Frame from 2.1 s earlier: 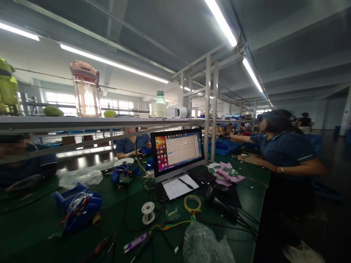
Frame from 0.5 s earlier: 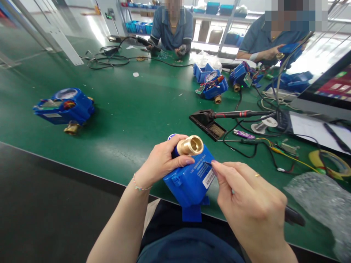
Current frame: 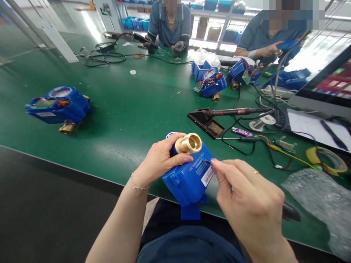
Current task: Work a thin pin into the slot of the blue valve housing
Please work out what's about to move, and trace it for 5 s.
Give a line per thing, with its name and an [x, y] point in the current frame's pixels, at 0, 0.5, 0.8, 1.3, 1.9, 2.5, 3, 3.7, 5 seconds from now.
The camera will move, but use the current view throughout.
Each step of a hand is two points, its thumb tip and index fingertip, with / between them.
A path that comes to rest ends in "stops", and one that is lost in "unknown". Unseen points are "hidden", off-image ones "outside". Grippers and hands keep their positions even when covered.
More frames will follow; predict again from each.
red and black utility knife: [285, 210] [288, 211] [288, 213] [289, 216] [287, 211] [288, 217] [288, 214] [289, 223] [291, 226]
right hand: [222, 171]/[210, 166] [222, 172]/[209, 166] [222, 171]/[210, 165] [221, 171]/[209, 166] [222, 173]/[210, 167] [221, 173]/[207, 166] [220, 173]/[208, 168] [220, 176]/[206, 169] [221, 179]/[206, 171]

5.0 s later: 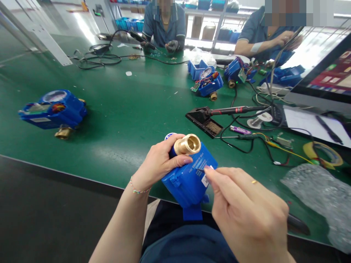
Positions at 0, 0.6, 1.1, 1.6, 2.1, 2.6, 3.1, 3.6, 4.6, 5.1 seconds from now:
red and black utility knife: hidden hidden hidden hidden hidden hidden hidden hidden [274, 183] [228, 150]
right hand: [220, 179]/[205, 171] [220, 178]/[205, 171] [221, 178]/[205, 171] [222, 175]/[207, 169] [222, 175]/[207, 170] [223, 176]/[207, 169] [222, 176]/[206, 169] [220, 174]/[206, 168] [231, 156]/[226, 154] [242, 134]/[241, 136]

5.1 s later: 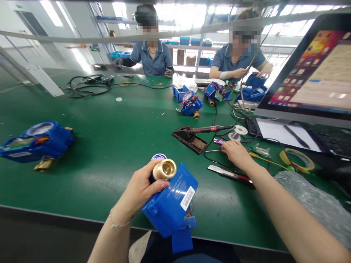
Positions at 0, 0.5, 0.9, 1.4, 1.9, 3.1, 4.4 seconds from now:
thin screwdriver with dark green handle: [220, 150] [217, 188] [191, 188] [186, 186] [185, 184] [185, 183] [179, 189]
left hand: [171, 180]/[167, 164] [171, 181]/[168, 164] [172, 181]/[172, 165] [172, 185]/[174, 168] [173, 182]/[174, 166] stops
right hand: [224, 149]/[224, 150] [234, 205]/[217, 186] [203, 183]/[195, 184] [207, 181]/[190, 181] [206, 178]/[190, 183] [203, 177]/[188, 183] [201, 179]/[185, 187]

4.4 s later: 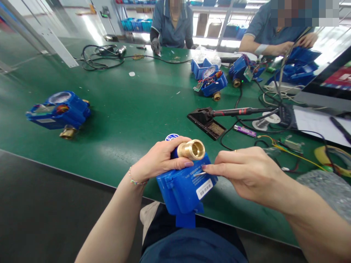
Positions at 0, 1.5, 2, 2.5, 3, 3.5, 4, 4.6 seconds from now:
blue valve housing with brass fitting: [187, 181] [188, 182] [187, 182] [188, 184] [181, 189] [177, 196] [178, 202] [179, 200]
red and black utility knife: [232, 156] [232, 156] [232, 156] [232, 156] [232, 156] [232, 156] [232, 156] [252, 164]
thin screwdriver with dark green handle: [206, 173] [212, 168] [203, 173] [226, 170] [224, 225] [232, 186] [236, 166] [224, 183]
left hand: [196, 164]/[195, 147] [196, 164]/[195, 147] [197, 165]/[195, 146] [194, 165]/[193, 148] [185, 175]/[185, 153] [178, 182]/[181, 156] [168, 195]/[166, 164] [167, 191]/[165, 162]
right hand: [225, 166]/[206, 171] [225, 165]/[206, 170] [223, 166]/[205, 172] [232, 176]/[218, 167] [191, 234]/[185, 237] [222, 189]/[214, 188] [240, 157]/[240, 153] [230, 155]/[236, 152]

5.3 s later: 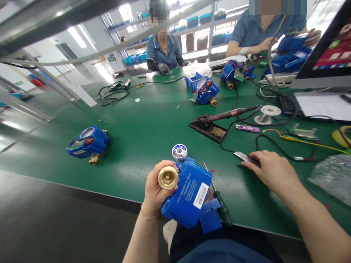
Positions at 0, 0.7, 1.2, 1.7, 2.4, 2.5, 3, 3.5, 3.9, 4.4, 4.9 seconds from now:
blue valve housing with brass fitting: [187, 193] [192, 181] stops
red and black utility knife: [250, 160] hidden hidden hidden [200, 167] [198, 167] [199, 169] hidden hidden hidden hidden
left hand: [178, 186]/[174, 165] [185, 167]/[180, 153] [186, 166]/[181, 151] stops
right hand: [243, 160]/[250, 157] [229, 186]/[213, 174] [217, 179]/[206, 170] [217, 180]/[205, 171] [213, 169]/[204, 169] [213, 167]/[204, 168] [213, 167]/[205, 169] [213, 169]/[205, 169] [212, 170]/[205, 169] [213, 173]/[205, 171] [215, 178]/[205, 174]

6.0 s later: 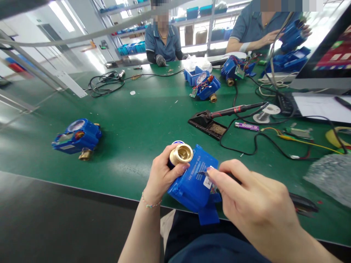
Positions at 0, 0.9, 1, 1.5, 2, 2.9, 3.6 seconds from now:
red and black utility knife: [296, 202] [294, 195] [294, 199] [293, 195] [290, 189] [293, 195] [294, 200]
right hand: [223, 177]/[210, 173] [223, 175]/[210, 170] [223, 174]/[211, 169] [224, 170]/[212, 165] [223, 169]/[212, 164] [222, 169]/[211, 165] [222, 176]/[209, 171]

